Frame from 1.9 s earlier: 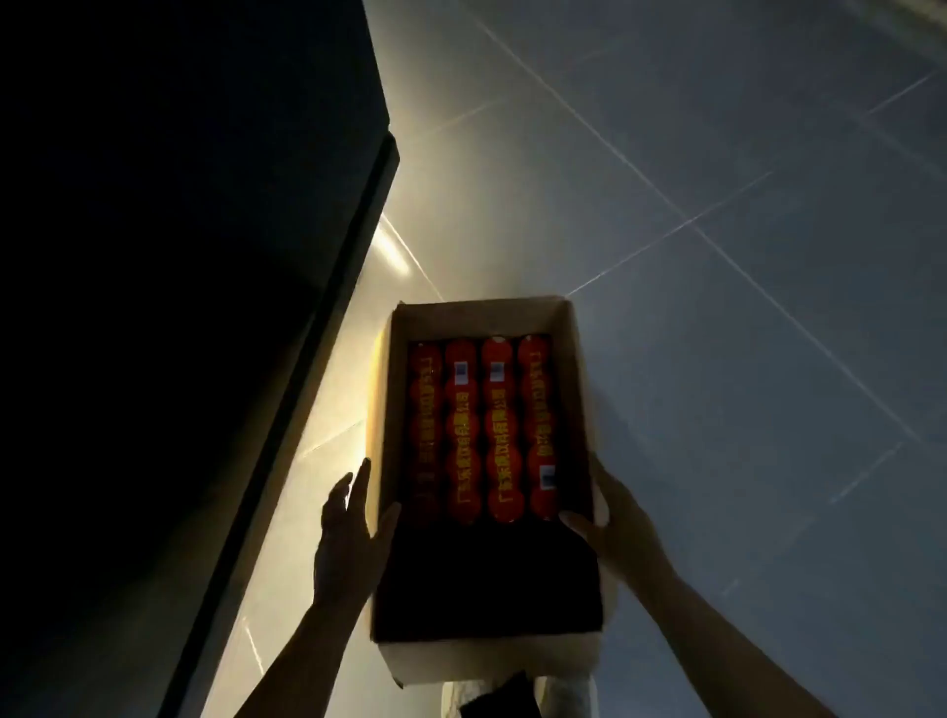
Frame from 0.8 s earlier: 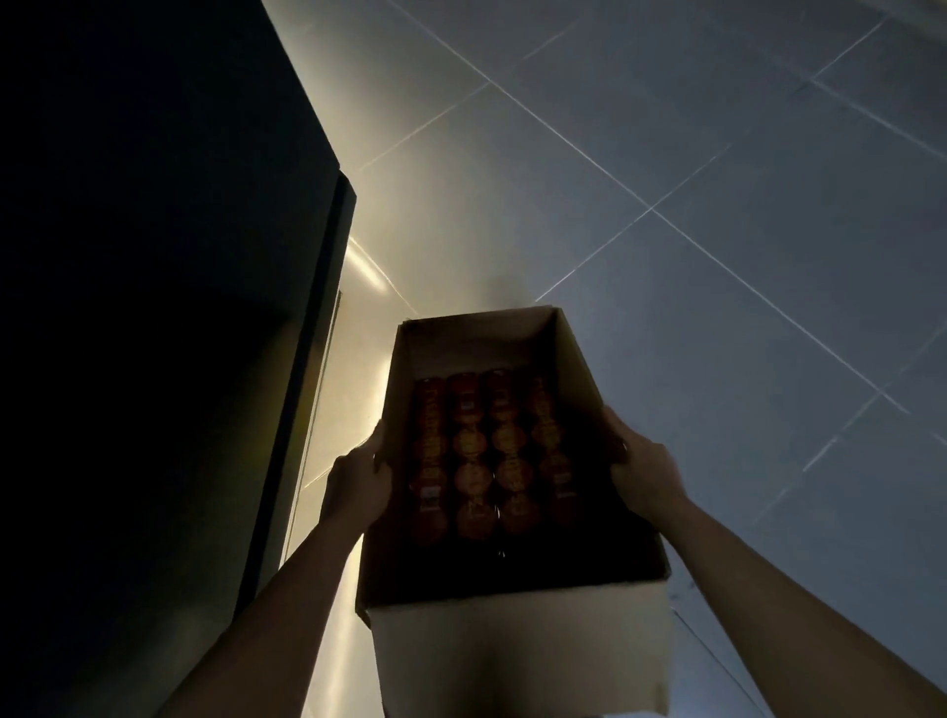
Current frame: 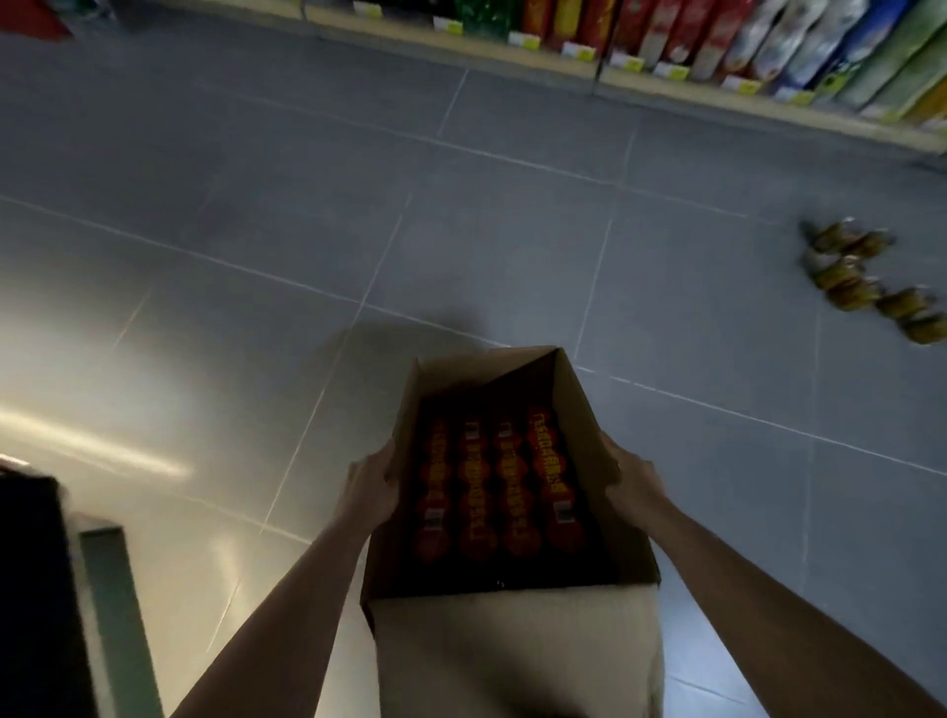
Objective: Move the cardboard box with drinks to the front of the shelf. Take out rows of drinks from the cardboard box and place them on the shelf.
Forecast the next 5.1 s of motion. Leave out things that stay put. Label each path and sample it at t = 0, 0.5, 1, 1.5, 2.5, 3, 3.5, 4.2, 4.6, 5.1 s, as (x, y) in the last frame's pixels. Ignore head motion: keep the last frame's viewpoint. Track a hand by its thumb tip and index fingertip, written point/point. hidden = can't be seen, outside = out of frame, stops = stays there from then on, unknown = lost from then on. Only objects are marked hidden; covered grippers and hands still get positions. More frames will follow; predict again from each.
open cardboard box: (507, 521) (671, 306) (767, 170) (751, 119) (770, 119) (744, 128) (751, 130) (760, 123) stops
red shrink-wrapped row of gold cans: (475, 489) (649, 266) (747, 142) (735, 90) (756, 96) (741, 114) (742, 125) (744, 109) (711, 158) (745, 108)
red shrink-wrapped row of gold cans: (435, 489) (603, 265) (701, 152) (697, 105) (740, 92) (715, 123) (726, 155) (709, 172) stops
red shrink-wrapped row of gold cans: (513, 486) (682, 278) (773, 155) (754, 101) (773, 97) (740, 122) (719, 132) stops
red shrink-wrapped row of gold cans: (552, 480) (717, 289) (804, 165) (777, 106) (791, 93) (757, 113) (721, 113) (725, 106) stops
left hand: (395, 471)/(405, 434) (572, 241)/(579, 215) (668, 132)/(668, 117) (666, 105)/(666, 87) (790, 120)/(796, 106) (789, 130)/(791, 131) (793, 75)/(790, 76) (729, 109)/(726, 95) (692, 163)/(697, 148) (730, 115)/(730, 104)
right hand: (614, 482)/(601, 423) (784, 311)/(776, 262) (862, 169)/(848, 137) (819, 125)/(811, 96) (830, 174)/(836, 173) (841, 152)/(830, 152) (845, 82)/(837, 82) (801, 112)/(803, 110) (742, 167)/(744, 155) (785, 112)/(786, 110)

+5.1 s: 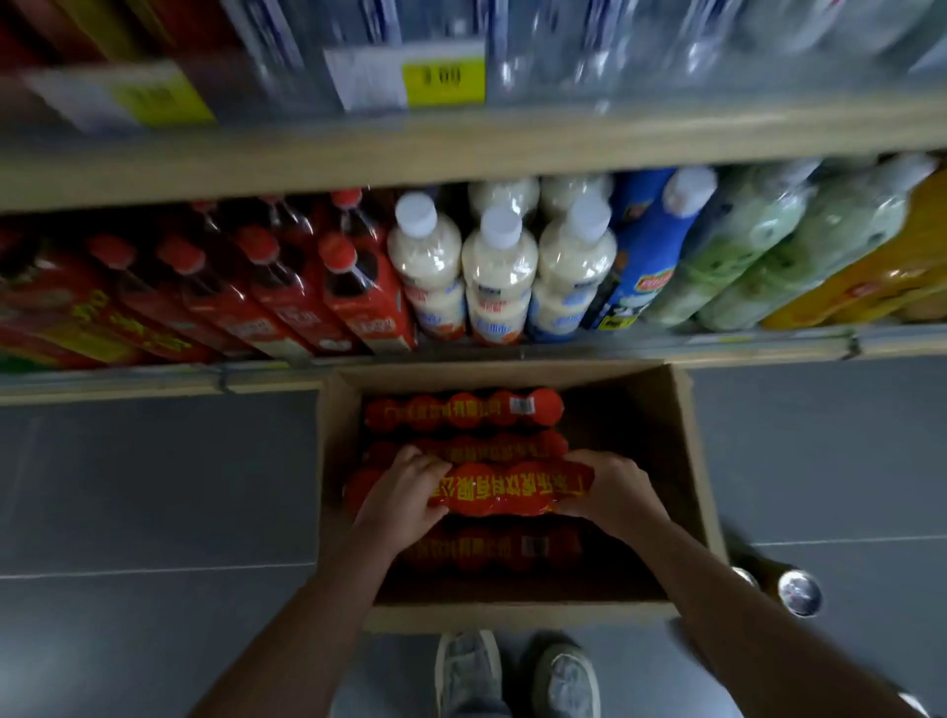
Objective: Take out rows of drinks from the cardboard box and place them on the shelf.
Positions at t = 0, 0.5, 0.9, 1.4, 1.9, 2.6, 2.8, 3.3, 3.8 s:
red shrink-wrapped row of gold cans: (473, 487) (777, 180) hidden hidden hidden hidden hidden hidden hidden
left hand: (451, 501)/(452, 455) (536, 210)/(556, 112) unknown

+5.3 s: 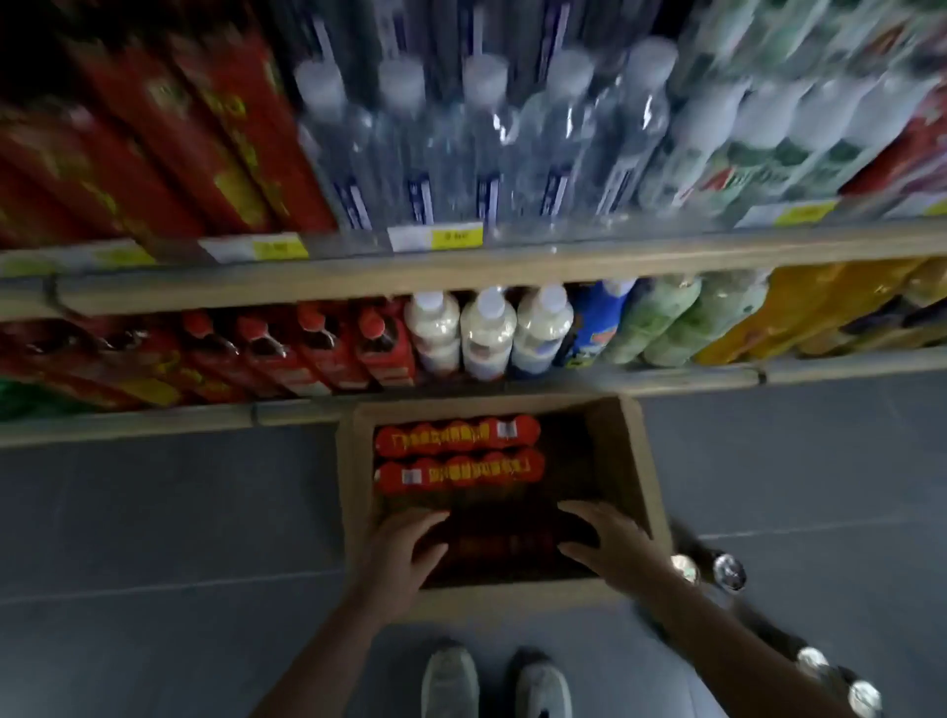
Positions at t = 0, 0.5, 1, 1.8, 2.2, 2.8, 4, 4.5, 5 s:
red shrink-wrapped row of gold cans: (481, 542) (476, 546) (468, 520) (526, 469) hidden hidden hidden hidden hidden
left hand: (447, 540)/(450, 507) (457, 559)/(459, 522) (446, 537)/(449, 497) (456, 481)/(444, 377) unknown
right hand: (557, 541)/(555, 498) (522, 561)/(515, 523) (523, 534)/(515, 498) (688, 485)/(646, 382) unknown

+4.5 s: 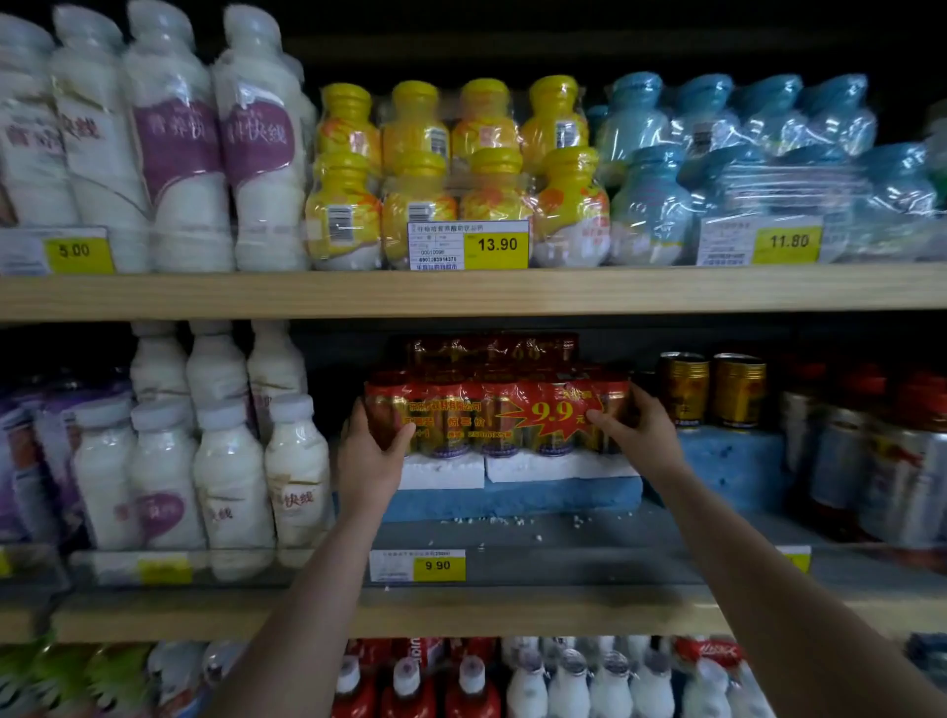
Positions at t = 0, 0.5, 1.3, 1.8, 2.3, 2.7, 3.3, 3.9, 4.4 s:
left hand: (415, 420)/(367, 397) (455, 461)/(366, 410) outside outside outside outside outside outside outside
right hand: (583, 410)/(614, 383) (594, 449)/(622, 407) outside outside outside outside outside outside outside

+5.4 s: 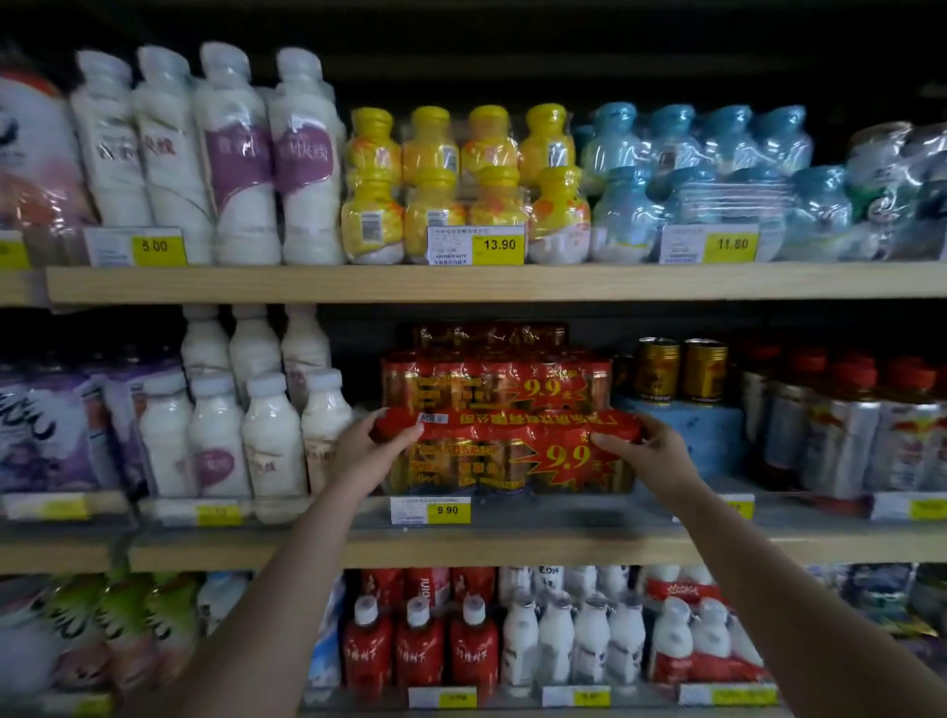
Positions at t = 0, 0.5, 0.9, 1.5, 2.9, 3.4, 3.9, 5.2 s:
red shrink-wrapped row of gold cans: (506, 452) (509, 468) (495, 471) (487, 487) stops
red shrink-wrapped row of gold cans: outside outside outside outside outside outside outside (538, 512)
left hand: (425, 426)/(409, 414) (472, 472)/(455, 430) (442, 473)/(427, 441) outside outside outside outside (422, 516)/(380, 465)
right hand: (591, 438)/(609, 418) (598, 451)/(619, 429) (572, 454)/(595, 438) outside outside outside outside (677, 529)/(692, 488)

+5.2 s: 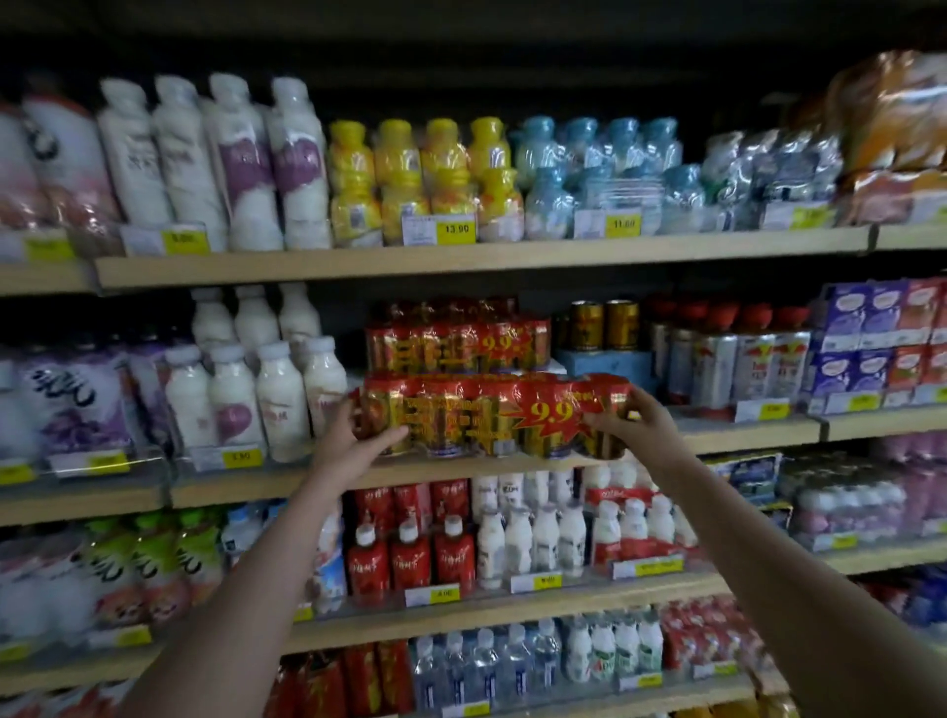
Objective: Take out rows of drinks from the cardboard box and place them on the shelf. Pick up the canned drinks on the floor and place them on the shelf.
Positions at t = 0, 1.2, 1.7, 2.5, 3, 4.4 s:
red shrink-wrapped row of gold cans: (494, 416) (461, 356) (457, 357) (449, 361) (449, 361) hidden
left hand: (413, 427)/(377, 400) (448, 369)/(424, 328) (447, 369)/(423, 328) (480, 379)/(469, 353) (649, 638)/(643, 597) outside
right hand: (586, 418)/(598, 394) (529, 355)/(546, 326) (525, 357)/(543, 328) (565, 370)/(583, 345) (751, 676)/(754, 644) outside

